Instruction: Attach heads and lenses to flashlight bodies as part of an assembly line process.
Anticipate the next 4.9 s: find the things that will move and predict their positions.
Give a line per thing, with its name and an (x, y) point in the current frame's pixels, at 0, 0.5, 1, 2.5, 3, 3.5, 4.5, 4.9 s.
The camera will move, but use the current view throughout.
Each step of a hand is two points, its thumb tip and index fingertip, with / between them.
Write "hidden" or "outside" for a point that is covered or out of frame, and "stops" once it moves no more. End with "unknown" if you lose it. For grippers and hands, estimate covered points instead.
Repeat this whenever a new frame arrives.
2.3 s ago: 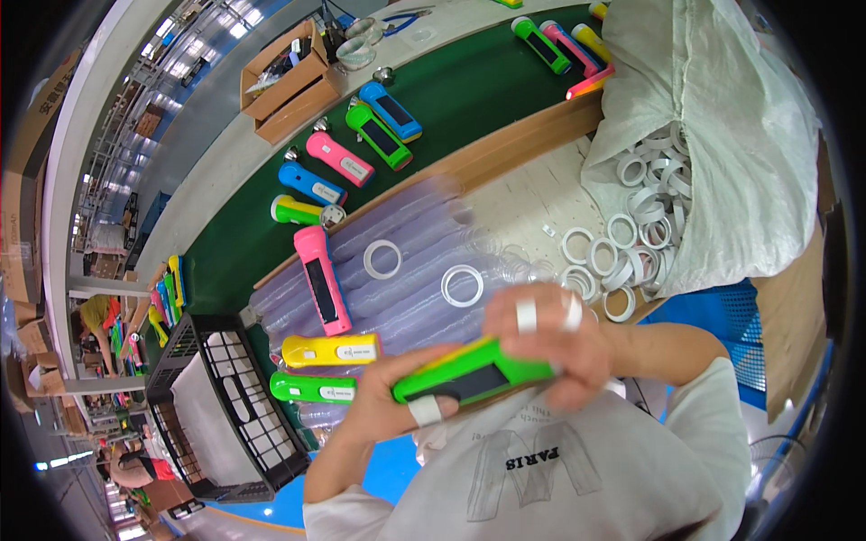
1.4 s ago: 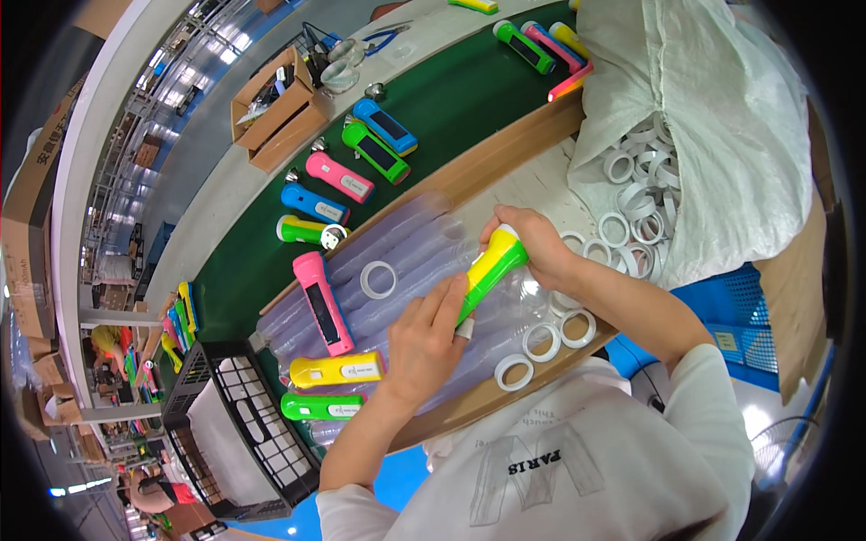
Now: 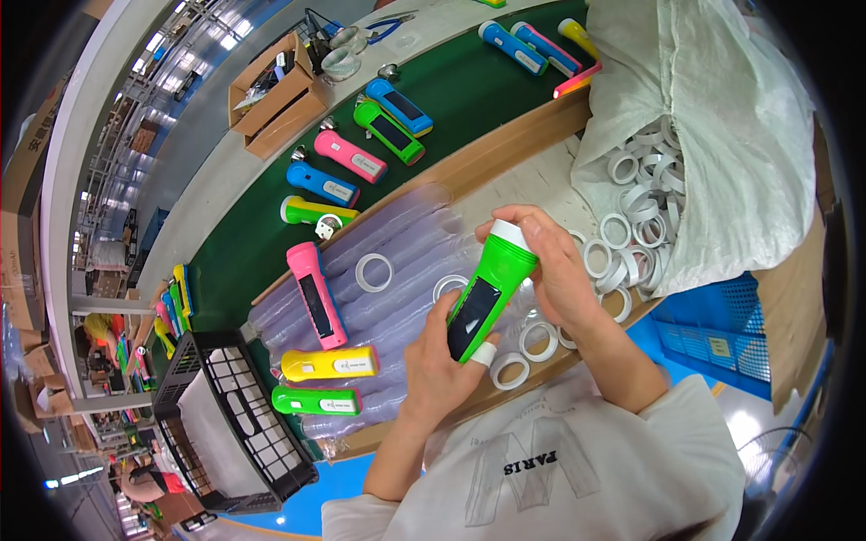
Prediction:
green and yellow flashlight: (487, 293) (490, 289) (492, 351) (486, 289) (536, 281) (526, 218) (526, 64) (526, 64)
blue and yellow flashlight: (399, 107) (399, 107) (399, 107) (399, 107) (399, 107) (399, 107) (437, 78) (348, 141)
pink and green flashlight: (388, 133) (388, 133) (388, 133) (388, 133) (388, 133) (388, 133) (421, 94) (327, 153)
pink and blue flashlight: (350, 157) (350, 157) (350, 157) (350, 157) (350, 157) (350, 157) (350, 157) (311, 152)
blue and pink flashlight: (323, 185) (323, 185) (323, 185) (323, 185) (323, 185) (323, 185) (323, 185) (292, 164)
white head ring: hidden hidden hidden hidden hidden hidden (583, 235) (532, 217)
left hand: (494, 338)/(459, 293) (463, 345)/(442, 293) (465, 402)/(464, 331) (448, 322)/(495, 305) (512, 345)/(515, 305) (517, 284)/(490, 244) (461, 116)/(454, 103) (350, 186)/(354, 176)
right hand: (525, 223)/(499, 221) (533, 222)/(512, 236) (536, 342)/(499, 313) (528, 190)/(482, 202) (530, 218)/(504, 208) (575, 183)/(548, 176) (555, 272)/(570, 258) (524, 242)/(539, 216)

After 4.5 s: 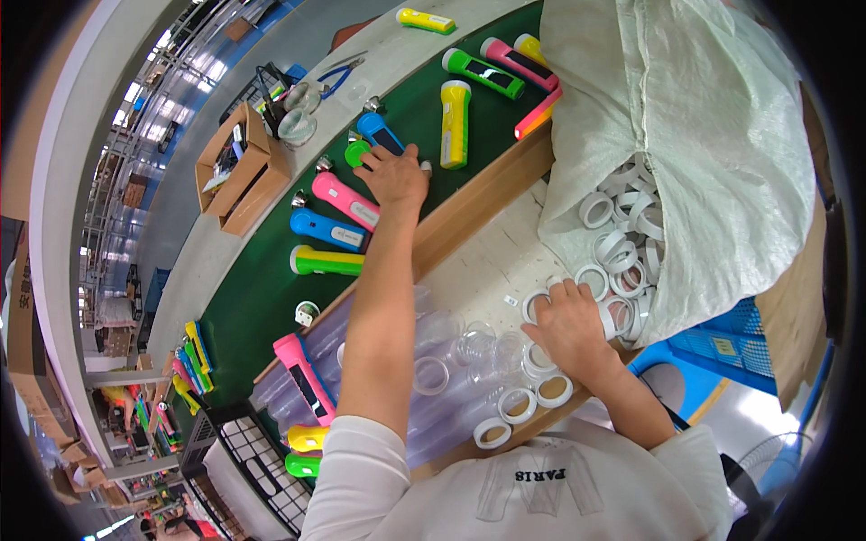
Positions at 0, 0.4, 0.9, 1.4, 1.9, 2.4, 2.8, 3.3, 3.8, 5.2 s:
blue and yellow flashlight: (383, 138) (307, 223) (293, 267) (293, 267) (293, 267) (305, 230) (337, 336) (366, 371) (402, 456) (431, 422)
pink and green flashlight: (368, 161) (288, 241) (295, 269) stops
pink and blue flashlight: (346, 200) (267, 250) (237, 303) stops
blue and pink flashlight: (329, 230) (252, 267) (218, 324) stops
green and yellow flashlight: (327, 261) (286, 325) (327, 321) stops
white head ring: (558, 287) (492, 295) (456, 279) (446, 286) (445, 302) (448, 292) (458, 279) (452, 293) (473, 391) (478, 352)
clear round lens: hidden hidden hidden hidden (443, 302) (448, 292) (458, 280) hidden hidden hidden
left hand: (419, 169)/(410, 155) (320, 261)/(323, 250) (432, 352)/(450, 338) (425, 341)/(436, 327) (422, 299)/(425, 288) (319, 248)/(294, 226) (332, 380)/(317, 327) (365, 403)/(346, 358) (385, 456)/(395, 398) (426, 443)/(426, 408)
right hand: (531, 330)/(545, 313) (487, 322)/(499, 294) (457, 301)/(458, 265) (447, 299)/(447, 278) (460, 273)/(441, 296) (466, 264)/(453, 291) (476, 255)/(438, 267) (470, 265)/(432, 267) (487, 410)/(432, 351) (452, 366)/(437, 378)

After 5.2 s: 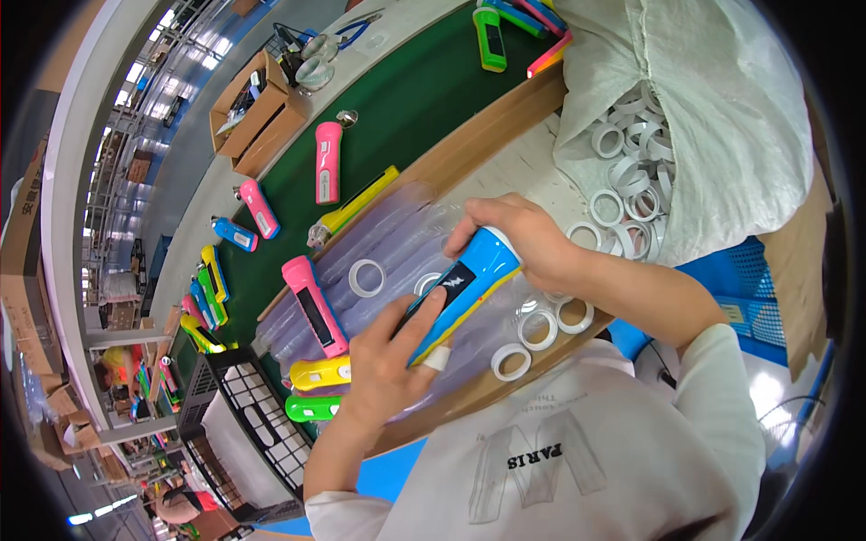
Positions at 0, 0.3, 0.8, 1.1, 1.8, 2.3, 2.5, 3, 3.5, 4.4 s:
blue and yellow flashlight: (460, 289) (452, 289) (446, 334) (413, 427) (427, 473) (434, 307) (436, 319) (429, 335) (451, 335) (446, 339)
white head ring: (502, 241) (498, 253) (508, 279) (501, 271) (485, 252) (475, 240) (458, 240) (447, 266) (477, 272) (458, 263)
left hand: (443, 361)/(446, 312) (428, 330)/(439, 303) (466, 380)/(443, 318) (469, 439)/(466, 390) (464, 470)/(494, 394) (462, 334)/(415, 294) (442, 352)/(465, 315) (494, 361)/(460, 318) (499, 357)/(458, 307) (438, 356)/(483, 338)
right hand: (476, 253)/(459, 274) (467, 214)/(440, 241) (481, 244)/(443, 264) (521, 434)/(461, 365) (537, 482)/(477, 458) (470, 202)/(434, 215) (478, 202)/(434, 214) (438, 267)/(426, 244) (472, 281)/(482, 264) (472, 248)/(438, 249)

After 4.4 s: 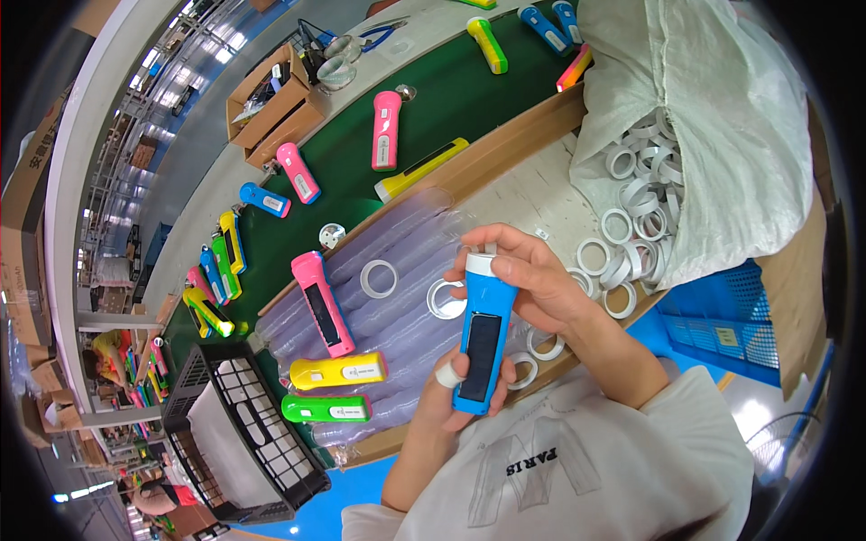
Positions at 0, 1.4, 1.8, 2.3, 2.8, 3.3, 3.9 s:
blue and yellow flashlight: (483, 333) (513, 63) stops
pink and green flashlight: (386, 131) (386, 131) (397, 112) (413, 184) (474, 279) (462, 285) (453, 294)
white head ring: hidden (482, 224) (483, 211) (496, 203) (490, 208) (496, 231) (504, 254)
clear round lens: hidden (481, 224) (483, 211) (496, 203) hidden hidden hidden
left hand: (456, 356)/(499, 342) (473, 213)/(464, 202) (411, 147)/(410, 139) (367, 279)/(370, 243) (412, 364)/(455, 329) (434, 345)/(428, 294) (441, 341)/(444, 318)
right hand: (505, 249)/(467, 248) (495, 190)/(475, 217) (502, 175)/(493, 213) (515, 173)/(494, 200) (509, 180)/(475, 184) (521, 230)/(466, 209) (483, 212)/(446, 232)

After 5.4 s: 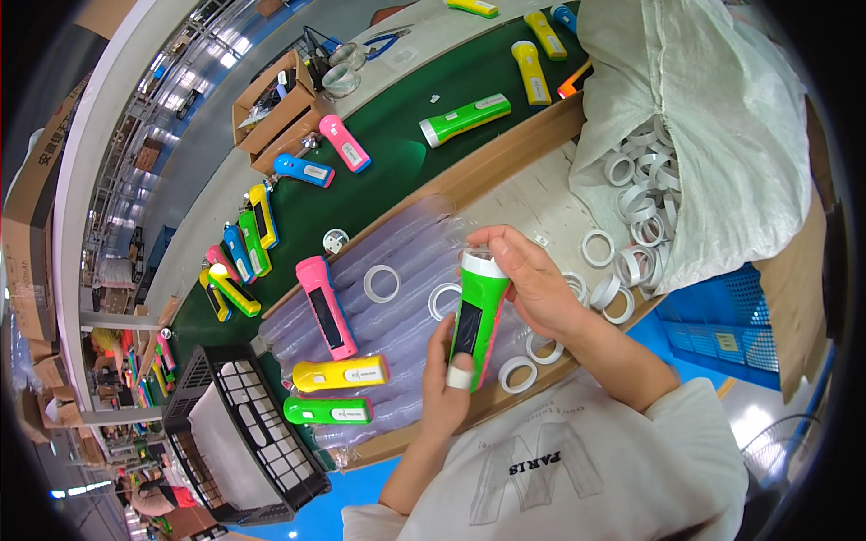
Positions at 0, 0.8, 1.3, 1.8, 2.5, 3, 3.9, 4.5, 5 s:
pink and green flashlight: (475, 319) (504, 366) (462, 312) (497, 95) stops
pink and blue flashlight: (345, 143) (345, 143) (345, 143) (345, 143) (345, 143) (345, 143) (345, 143) (345, 143) (387, 101)
white head ring: (484, 262) (514, 296) (467, 244) hidden hidden hidden hidden hidden hidden
white head ring: hidden hidden hidden hidden (477, 225) (481, 217) (484, 224) (496, 203) (504, 191)
clear round lens: hidden hidden hidden hidden (443, 236) (430, 241) (445, 229) (496, 202) (504, 191)
left hand: (471, 351)/(457, 317) (514, 417)/(539, 367) (448, 332)/(482, 316) (456, 250)/(455, 223) (445, 242)/(443, 219) (428, 246)/(435, 223) (440, 231)/(448, 230) (491, 196)/(487, 185) (416, 130)/(401, 111)
right hand: (499, 242)/(472, 244) (542, 291)/(523, 283) (526, 234)/(510, 235) (561, 254)/(576, 242) (480, 249)/(468, 198) (477, 237)/(478, 206) (492, 203)/(483, 226) (519, 180)/(489, 199) (535, 165)/(490, 180)

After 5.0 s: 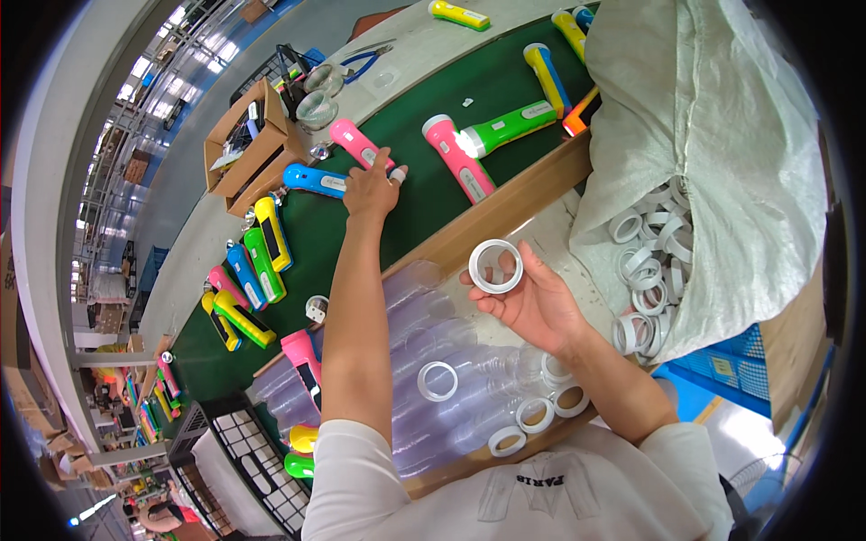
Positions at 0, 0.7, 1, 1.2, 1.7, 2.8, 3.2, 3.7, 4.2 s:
pink and blue flashlight: (363, 146) (409, 334) (412, 349) (427, 357) (451, 433) (462, 386) (486, 438) (475, 451) (451, 463)
white head ring: (495, 266) (493, 270) (490, 270) (486, 283) (513, 385) (500, 323) (492, 373) (493, 408) (474, 414)
left hand: (398, 170)/(381, 149) (369, 418)/(356, 389) (398, 427)/(400, 410) (402, 437)/(419, 416) (443, 460)/(424, 399) (457, 408)/(427, 376) (489, 451)/(494, 419) (497, 444)/(471, 423) (486, 461)/(469, 430)
right hand: (531, 236)/(480, 253) (525, 240)/(476, 259) (518, 242)/(476, 250) (506, 256)/(470, 256) (516, 393)/(467, 343) (501, 294)/(471, 301) (510, 363)/(483, 334) (496, 422)/(502, 398) (464, 424)/(470, 386)

